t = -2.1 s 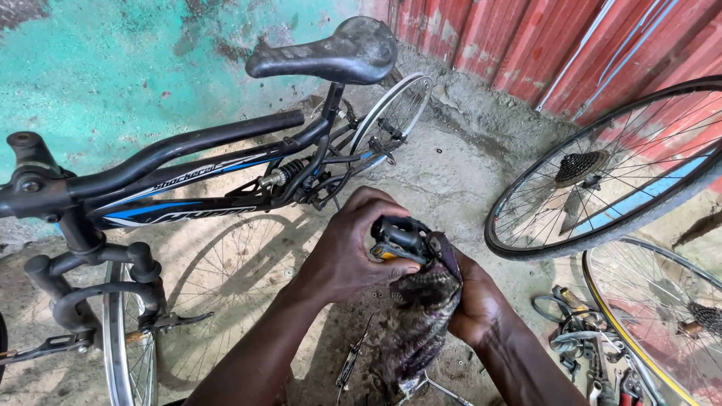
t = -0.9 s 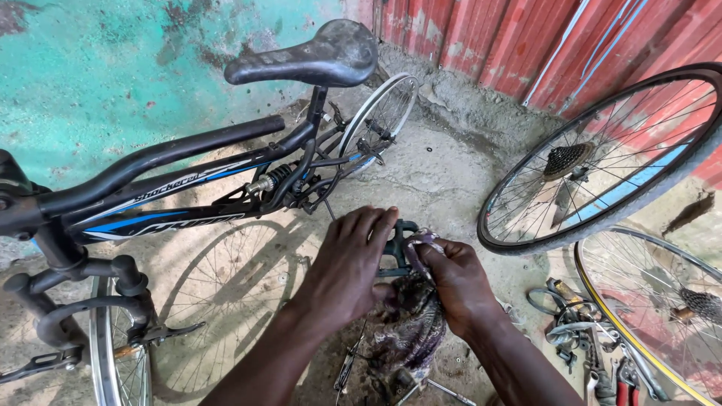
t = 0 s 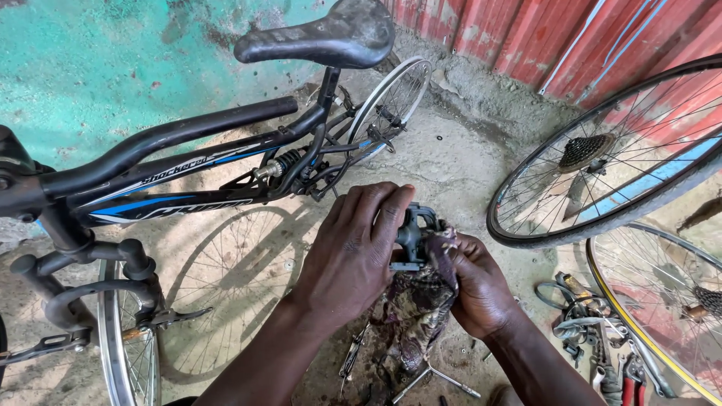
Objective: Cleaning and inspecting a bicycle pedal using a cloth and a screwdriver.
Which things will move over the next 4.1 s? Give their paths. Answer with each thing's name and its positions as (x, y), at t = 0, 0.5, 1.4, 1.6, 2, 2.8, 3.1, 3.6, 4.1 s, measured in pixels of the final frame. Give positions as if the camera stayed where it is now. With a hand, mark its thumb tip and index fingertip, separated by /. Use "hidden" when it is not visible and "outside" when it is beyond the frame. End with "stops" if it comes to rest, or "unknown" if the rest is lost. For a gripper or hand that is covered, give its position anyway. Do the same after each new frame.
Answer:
black bicycle pedal with orange reflectors: (411, 237) (409, 234) (394, 230) (396, 223) (400, 219) (391, 207) (406, 219) (362, 198) (368, 226)
dirty purple patterned cloth: (420, 307) (441, 302) (417, 275) (406, 316) (420, 279) (444, 269) (420, 271) (412, 291) (446, 281)
left hand: (387, 240)/(409, 188) (400, 246)/(403, 228) (388, 215)/(386, 238) (391, 214)/(375, 238) (392, 208)/(391, 229) (390, 216)/(386, 206) (404, 227)/(396, 224) (350, 199)/(355, 198) (356, 206)/(373, 206)
right hand: (435, 250)/(429, 249) (454, 234)/(423, 249) (406, 270)/(408, 279) (409, 270)/(403, 249) (414, 261)/(417, 251) (435, 251)/(426, 262) (409, 258)/(409, 274) (415, 269)/(409, 273) (434, 272)/(420, 249)

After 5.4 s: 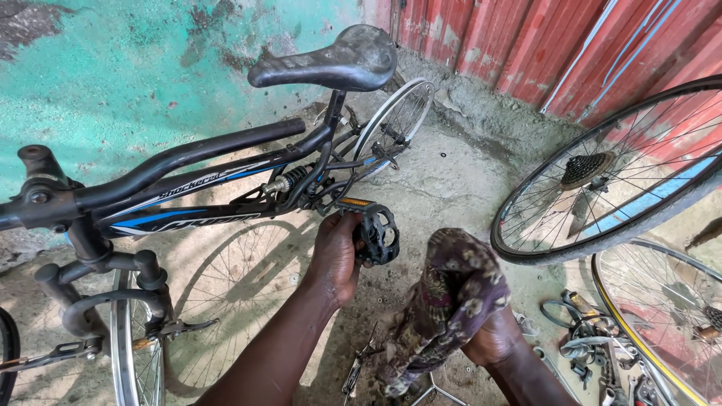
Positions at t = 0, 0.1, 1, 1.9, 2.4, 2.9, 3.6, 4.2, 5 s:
black bicycle pedal with orange reflectors: (372, 230) (372, 230) (384, 245) (406, 230) (396, 240) (423, 219) (384, 248) (409, 248) (381, 239)
dirty purple patterned cloth: (446, 302) (446, 295) (401, 346) (428, 300) (409, 339) (436, 287) (416, 285) (414, 333) (427, 278)
left hand: (359, 216)/(360, 218) (360, 215)/(363, 220) (369, 231)/(367, 239) (371, 221)/(383, 219) (390, 220)/(382, 225) (388, 223)/(383, 208) (342, 197)/(384, 211) (404, 250)/(430, 193) (350, 191)/(378, 218)
right hand: (451, 288)/(436, 244) (450, 300)/(431, 249) (409, 318)/(398, 297) (434, 279)/(427, 266) (410, 291)/(408, 294) (450, 252)/(437, 256) (410, 302)/(416, 300) (434, 271)/(408, 270) (408, 300)/(403, 289)

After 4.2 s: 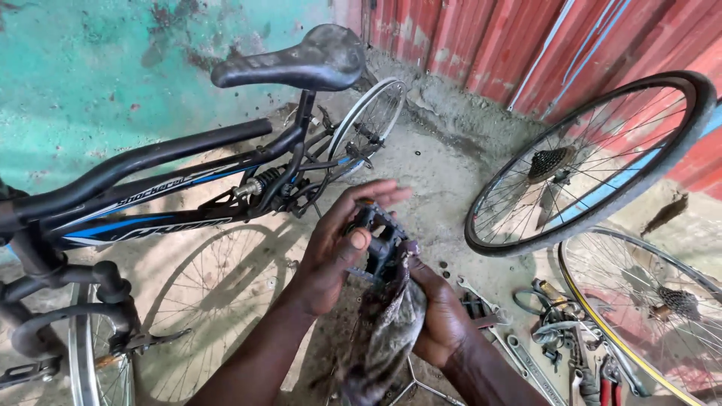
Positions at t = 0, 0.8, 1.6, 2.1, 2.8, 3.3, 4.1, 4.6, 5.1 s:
black bicycle pedal with orange reflectors: (378, 241) (352, 233) (350, 229) (325, 228) (363, 252) (374, 273) (358, 249) (369, 242) (362, 301)
dirty purple patterned cloth: (389, 325) (400, 270) (385, 322) (410, 298) (405, 267) (409, 277) (415, 294) (425, 275) (417, 277)
left hand: (364, 243)/(394, 184) (316, 186)/(348, 212) (357, 209)/(356, 204) (377, 242)/(320, 180) (367, 276)/(360, 222) (377, 315)/(372, 245) (377, 257)/(344, 208) (380, 264)/(367, 205) (381, 240)/(393, 230)
right hand: (407, 263)/(382, 263) (383, 293)/(377, 282) (384, 285)/(368, 276) (421, 267)/(405, 260) (401, 284)/(389, 273) (407, 295)/(392, 290) (440, 261)/(425, 255) (453, 241)/(421, 233) (451, 236)/(411, 239)

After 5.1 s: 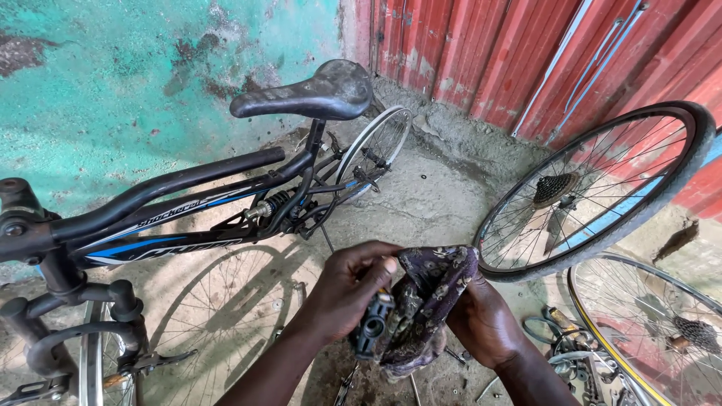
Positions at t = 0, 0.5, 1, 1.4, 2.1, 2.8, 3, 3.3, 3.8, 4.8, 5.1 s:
black bicycle pedal with orange reflectors: (372, 325) (370, 319) (357, 315) (362, 296) (357, 323) (370, 284) (377, 294) (339, 276) (371, 337) (357, 295) (360, 298)
dirty purple patterned cloth: (426, 302) (407, 290) (398, 290) (426, 347) (376, 332) (373, 391) (362, 395) (390, 372) (413, 327) (424, 365) (404, 354)
left hand: (392, 264)/(404, 255) (386, 260)/(386, 266) (375, 260)/(381, 264) (355, 234)/(369, 269) (363, 248)/(345, 299) (347, 235)/(360, 270) (365, 254)/(367, 273) (339, 212)/(354, 245) (406, 287)/(406, 276) (343, 218)/(363, 262) (348, 218)/(364, 270)
right hand: (460, 262)/(420, 264) (469, 256)/(452, 255) (428, 272)/(434, 280) (402, 294)/(396, 296) (386, 325)/(371, 315) (381, 313)/(370, 305) (384, 311)/(376, 312) (409, 289)/(393, 283) (415, 278)/(405, 266) (398, 298)/(392, 297) (384, 311)/(380, 305)

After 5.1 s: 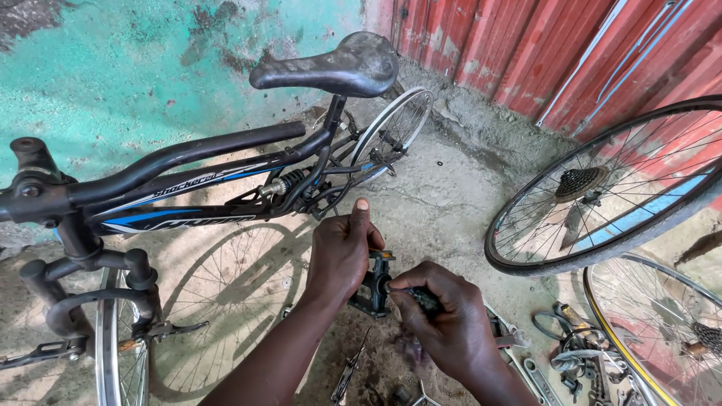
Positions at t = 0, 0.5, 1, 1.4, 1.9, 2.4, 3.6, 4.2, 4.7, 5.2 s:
black bicycle pedal with orange reflectors: (373, 283) (371, 284) (394, 270) (379, 295) (386, 285) (390, 281) (371, 307) (372, 281) (374, 278) (404, 300)
dirty purple patterned cloth: (417, 343) (391, 339) (393, 370) (468, 281) (422, 386) (390, 382) (408, 313) (428, 359) (408, 336) (407, 356)
left hand: (366, 201)/(379, 255) (364, 206)/(361, 244) (369, 213)/(358, 220) (378, 225)/(389, 272) (380, 228)/(367, 276) (375, 225)/(370, 248) (390, 259)/(385, 270) (374, 215)/(380, 246) (376, 223)/(374, 256) (386, 247)/(388, 276)
right hand: (398, 298)/(394, 292) (390, 303)/(383, 292) (393, 310)/(389, 283) (417, 316)/(411, 298) (418, 312)/(407, 296) (403, 299)/(392, 297) (423, 299)/(428, 306) (436, 295)/(420, 297) (404, 310)/(400, 305) (401, 282)/(410, 282)

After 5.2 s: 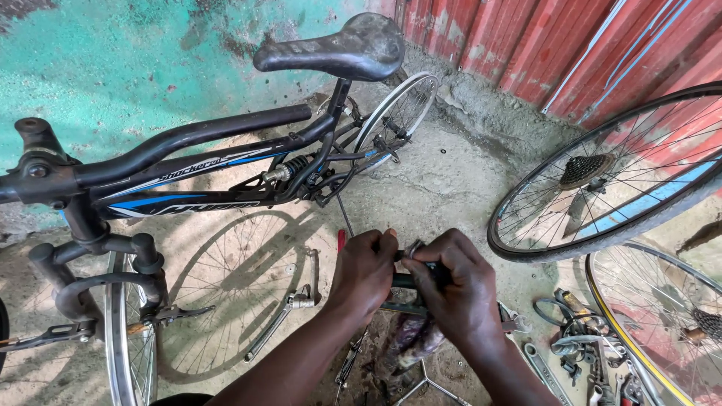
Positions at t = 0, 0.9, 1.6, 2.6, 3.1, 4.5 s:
black bicycle pedal with orange reflectors: (408, 284) (375, 255) (383, 266) (381, 253) (380, 262) (380, 294)
dirty purple patterned cloth: (412, 337) (415, 331) (418, 309) (391, 355) (416, 294) (450, 285)
left hand: (390, 232)/(392, 261) (377, 204)/(382, 228) (381, 213)/(380, 244) (353, 198)/(370, 224) (366, 203)/(377, 233) (398, 240)/(379, 280)
right hand: (406, 266)/(415, 265) (436, 269)/(425, 255) (414, 292)/(404, 275) (400, 276)/(400, 268) (397, 300)/(400, 276) (404, 319)/(398, 307)

